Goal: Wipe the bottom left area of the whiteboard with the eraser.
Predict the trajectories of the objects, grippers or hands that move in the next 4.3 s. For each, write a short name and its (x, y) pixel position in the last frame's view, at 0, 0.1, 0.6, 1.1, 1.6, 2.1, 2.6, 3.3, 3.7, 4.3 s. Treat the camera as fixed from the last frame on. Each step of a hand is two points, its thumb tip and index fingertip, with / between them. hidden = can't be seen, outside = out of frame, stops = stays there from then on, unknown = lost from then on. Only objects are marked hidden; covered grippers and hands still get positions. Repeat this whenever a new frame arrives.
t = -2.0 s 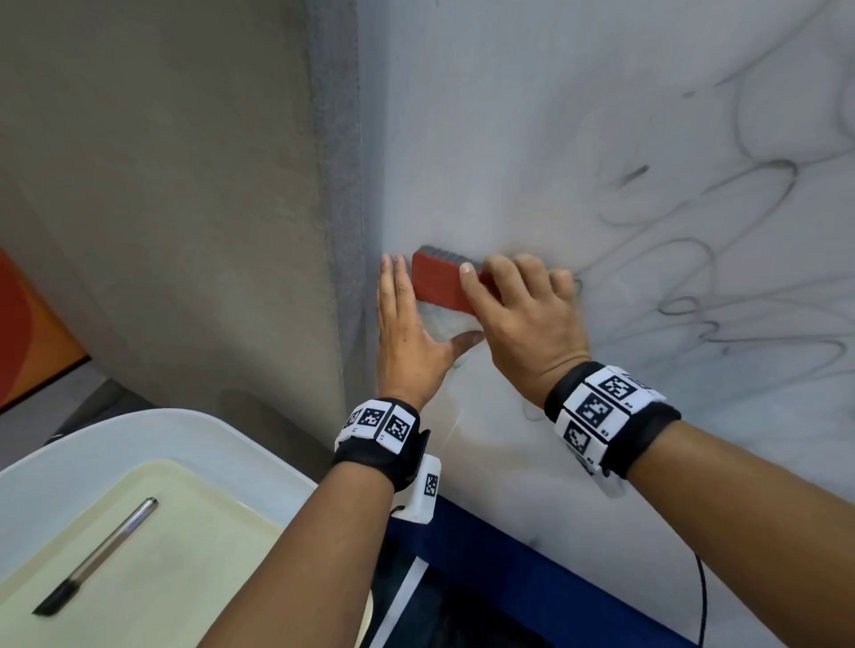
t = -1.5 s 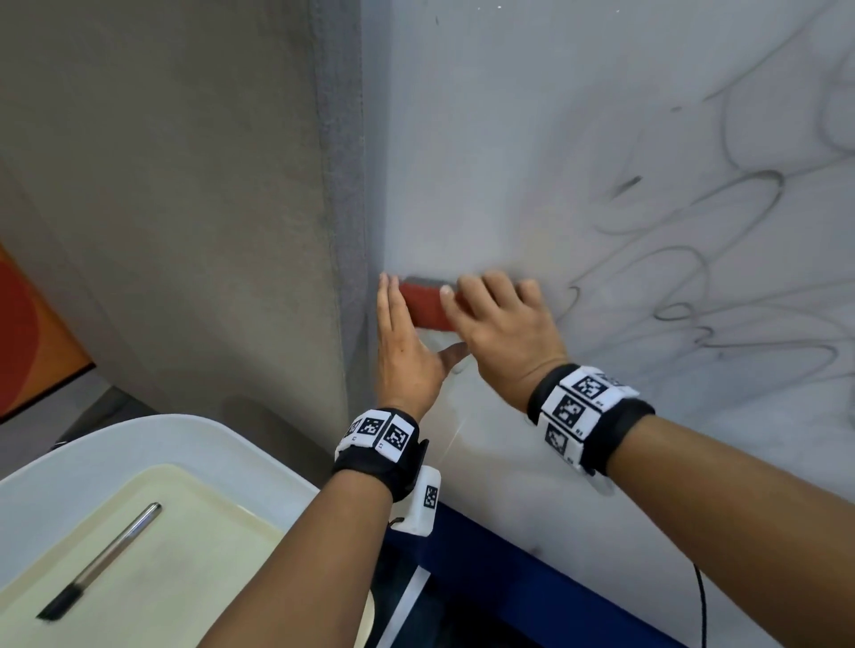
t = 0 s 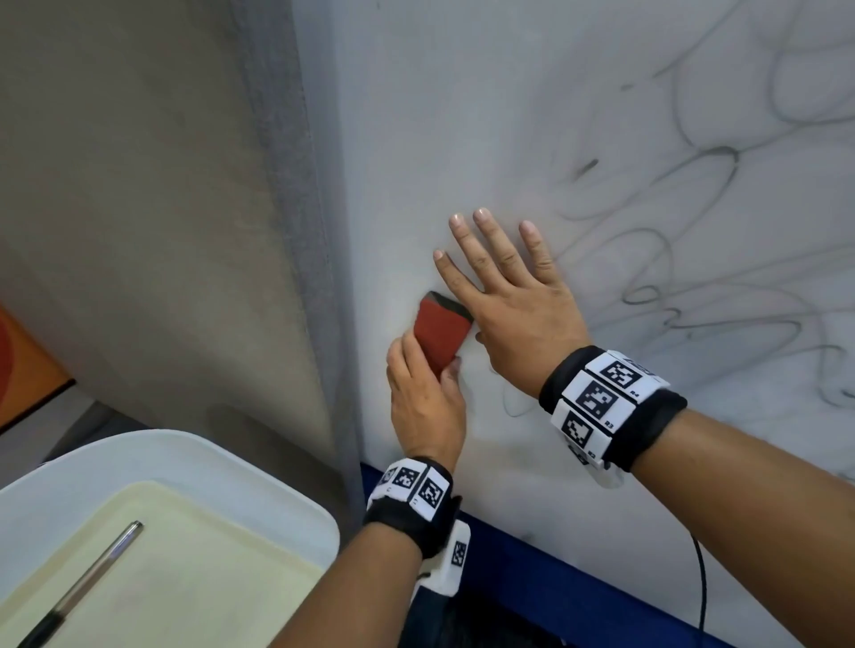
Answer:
red whiteboard eraser: (436, 342) (433, 341) (418, 337) (412, 326) (423, 272) (470, 245) (478, 191) (518, 240) (553, 192) (628, 119)
left hand: (453, 355)/(411, 328) (454, 356)/(413, 327) (437, 348)/(395, 328) (438, 335)/(393, 316) (449, 294)/(400, 263) (487, 276)/(437, 226) (498, 230)/(436, 173) (530, 274)/(489, 202) (558, 229)/(519, 150) (562, 174)/(607, 31)
right hand: (493, 311)/(450, 243) (492, 311)/(449, 244) (496, 314)/(451, 246) (494, 312)/(449, 248) (521, 328)/(527, 234) (568, 296)/(614, 190) (558, 303)/(600, 194) (562, 308)/(625, 196) (567, 308)/(622, 205) (648, 174)/(660, 52)

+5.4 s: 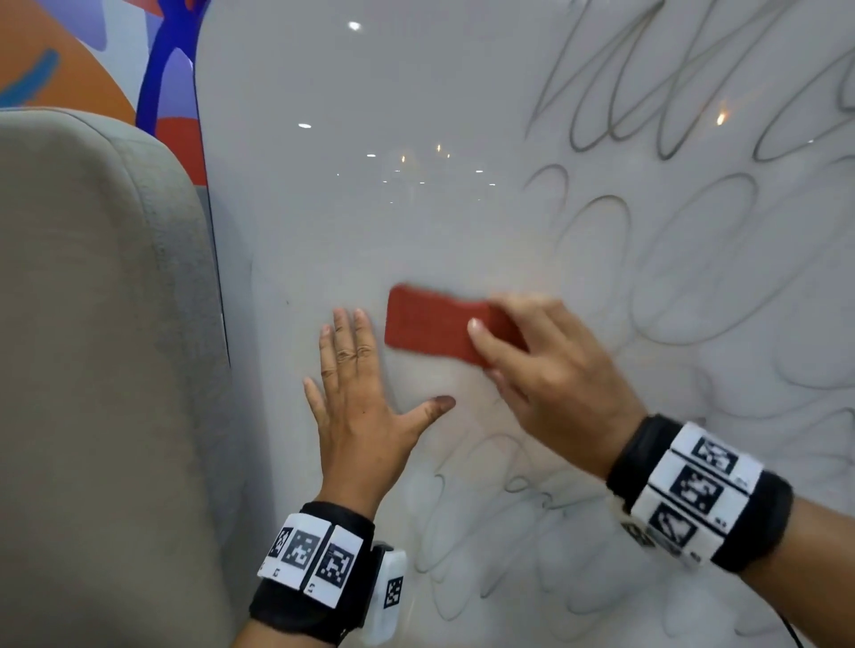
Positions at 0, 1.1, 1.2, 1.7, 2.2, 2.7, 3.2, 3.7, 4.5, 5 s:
red whiteboard eraser: (461, 327) (464, 363) (476, 303) (467, 321) (488, 281) (497, 225) (513, 154) (530, 112) (512, 114) outside
left hand: (454, 394)/(352, 308) (428, 422)/(357, 345) (427, 422)/(357, 346) (461, 384)/(377, 256) (475, 349)/(404, 218) (483, 315)/(414, 161) (484, 307)/(415, 156) (481, 278)/(418, 160) (481, 260)/(400, 124) (483, 259)/(401, 138)
right hand: (504, 346)/(488, 317) (503, 376)/(486, 351) (518, 334)/(506, 296) (493, 352)/(491, 319) (521, 293)/(492, 265) (530, 248)/(501, 213) (545, 201)/(519, 154) (561, 176)/(536, 110) (559, 138)/(513, 113) (611, 52)/outside

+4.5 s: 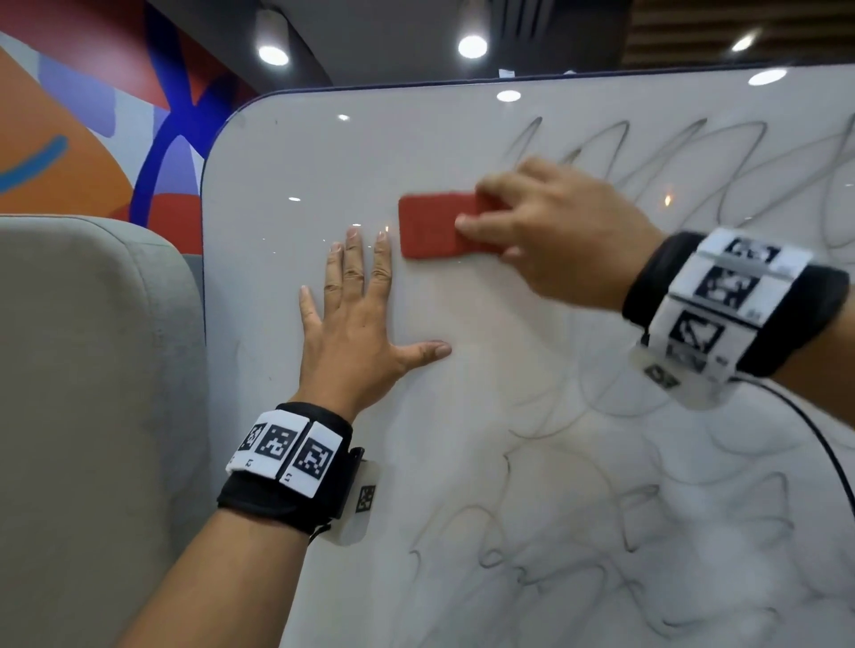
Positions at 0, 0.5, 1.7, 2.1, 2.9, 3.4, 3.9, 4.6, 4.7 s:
red whiteboard eraser: (470, 224) (512, 138) (533, 120) (492, 272) (437, 433) (446, 435) (402, 495) (404, 487) (405, 499)
left hand: (449, 342)/(378, 230) (451, 341)/(379, 240) (465, 318)/(399, 207) (439, 366)/(375, 268) (388, 448)/(338, 370) (376, 481)/(330, 410) (393, 477)/(379, 488) (402, 513)/(393, 459) (402, 522)/(396, 472)
right hand: (509, 244)/(471, 223) (544, 183)/(512, 139) (566, 168)/(537, 108) (524, 323)/(499, 271) (469, 479)/(446, 430) (463, 482)/(451, 432) (450, 552)/(413, 495) (476, 569)/(501, 472) (476, 567)/(501, 472)

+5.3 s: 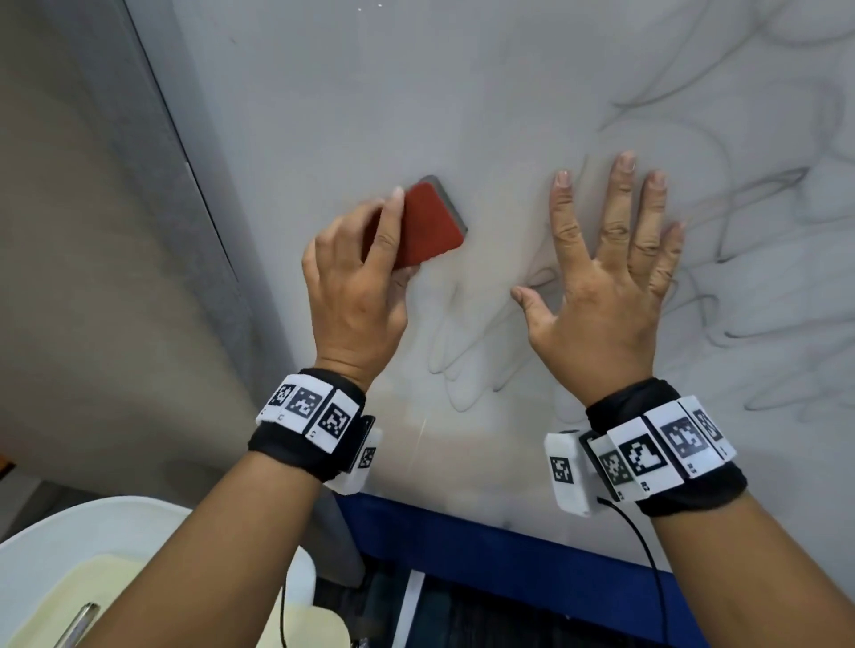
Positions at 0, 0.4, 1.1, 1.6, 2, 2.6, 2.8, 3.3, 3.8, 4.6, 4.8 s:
red whiteboard eraser: (407, 231) (412, 260) (434, 244) (451, 297) (443, 328) (411, 320) (432, 337) (390, 336) (377, 350) (372, 370) (349, 369)
left hand: (402, 262)/(388, 197) (409, 289)/(386, 229) (429, 281)/(405, 215) (447, 313)/(442, 263) (439, 351)/(436, 298) (416, 345)/(385, 296) (427, 354)/(421, 308) (421, 345)/(361, 317) (409, 352)/(347, 339) (401, 373)/(345, 358) (370, 366)/(315, 359)
right hand: (518, 289)/(570, 178) (521, 292)/(570, 183) (544, 329)/(571, 223) (542, 339)/(573, 236) (538, 339)/(570, 238) (534, 342)/(570, 244) (532, 340)/(570, 242) (529, 351)/(564, 253) (527, 356)/(560, 262) (526, 366)/(557, 274) (492, 370)/(515, 277)

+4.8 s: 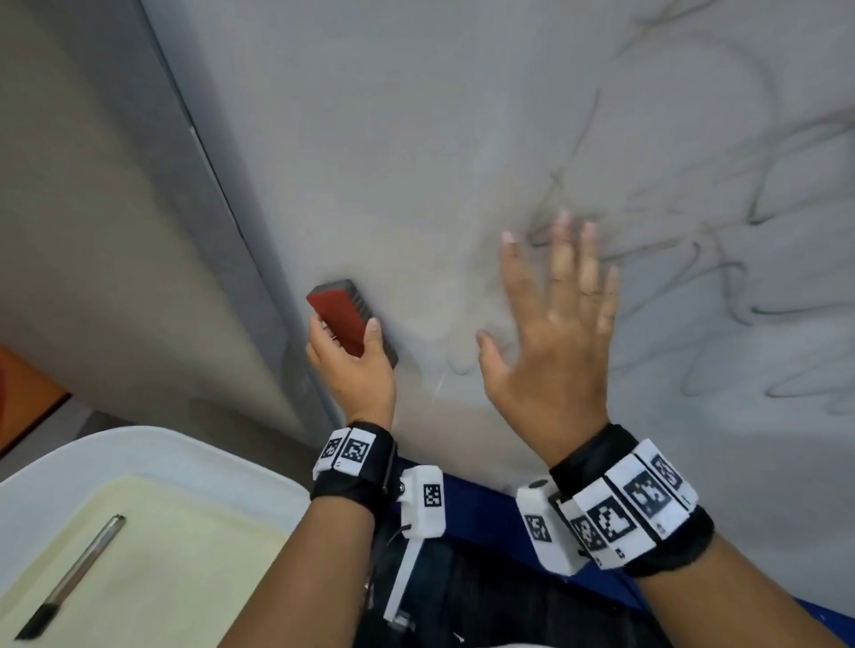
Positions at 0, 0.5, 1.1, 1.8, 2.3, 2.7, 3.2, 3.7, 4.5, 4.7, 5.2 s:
red whiteboard eraser: (350, 322) (336, 341) (324, 324) (442, 346) (450, 350) (455, 333) (499, 333) (500, 321) (515, 306) (514, 228) (520, 235)
left hand: (371, 321)/(317, 310) (346, 334)/(308, 338) (339, 317)/(295, 323) (467, 350)/(413, 322) (480, 347)/(419, 336) (484, 331)/(422, 321) (527, 341)/(465, 306) (523, 329)/(468, 285) (540, 321)/(486, 273) (533, 257)/(473, 196) (506, 261)/(527, 193)
right hand: (486, 329)/(513, 229) (434, 281)/(376, 239) (436, 282)/(373, 240) (548, 312)/(511, 233) (550, 333)/(525, 257) (554, 340)/(529, 264) (571, 331)/(561, 246) (580, 338)/(586, 247) (588, 348)/(595, 255) (585, 352)/(591, 256) (608, 285)/(657, 177)

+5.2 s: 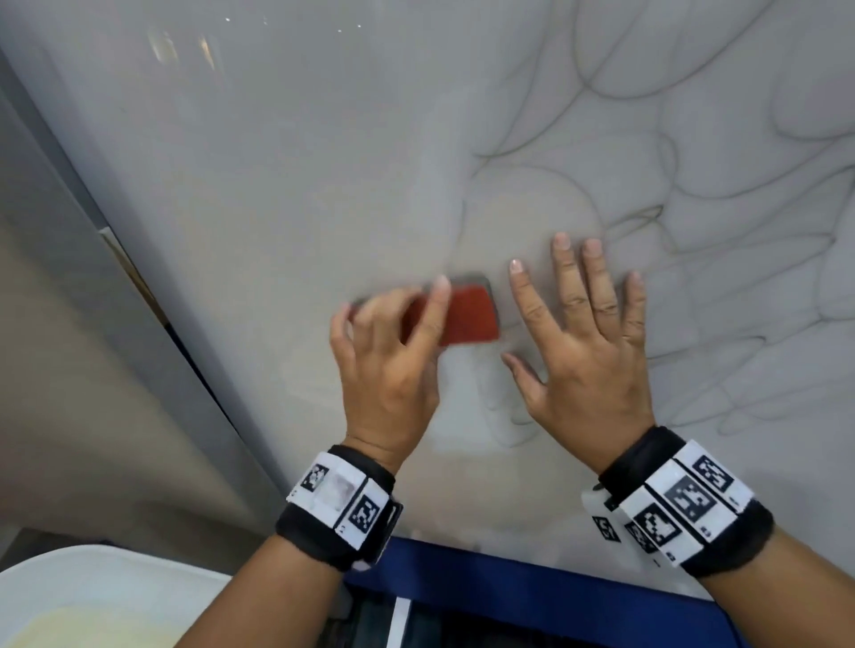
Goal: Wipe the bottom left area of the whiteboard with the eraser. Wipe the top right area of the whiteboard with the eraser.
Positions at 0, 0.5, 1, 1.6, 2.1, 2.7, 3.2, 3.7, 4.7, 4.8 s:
red whiteboard eraser: (430, 315) (416, 301) (394, 186) (423, 208) (434, 200) (462, 229) (493, 109) (495, 24) outside outside
left hand: (425, 337)/(428, 282) (401, 311)/(429, 264) (380, 226)/(385, 136) (417, 237)/(420, 156) (424, 223)/(448, 142) (458, 251)/(497, 177) (464, 247)/(341, 101) (460, 242)/(347, 111) (467, 164)/(349, 8) (477, 147)/outside
right hand: (516, 348)/(529, 261) (524, 356)/(527, 270) (522, 358)/(526, 272) (513, 296)/(539, 183) (508, 300)/(540, 195) (509, 279)/(544, 171) (538, 154)/(539, 79) (551, 71)/outside (561, 18)/outside (553, 51)/outside

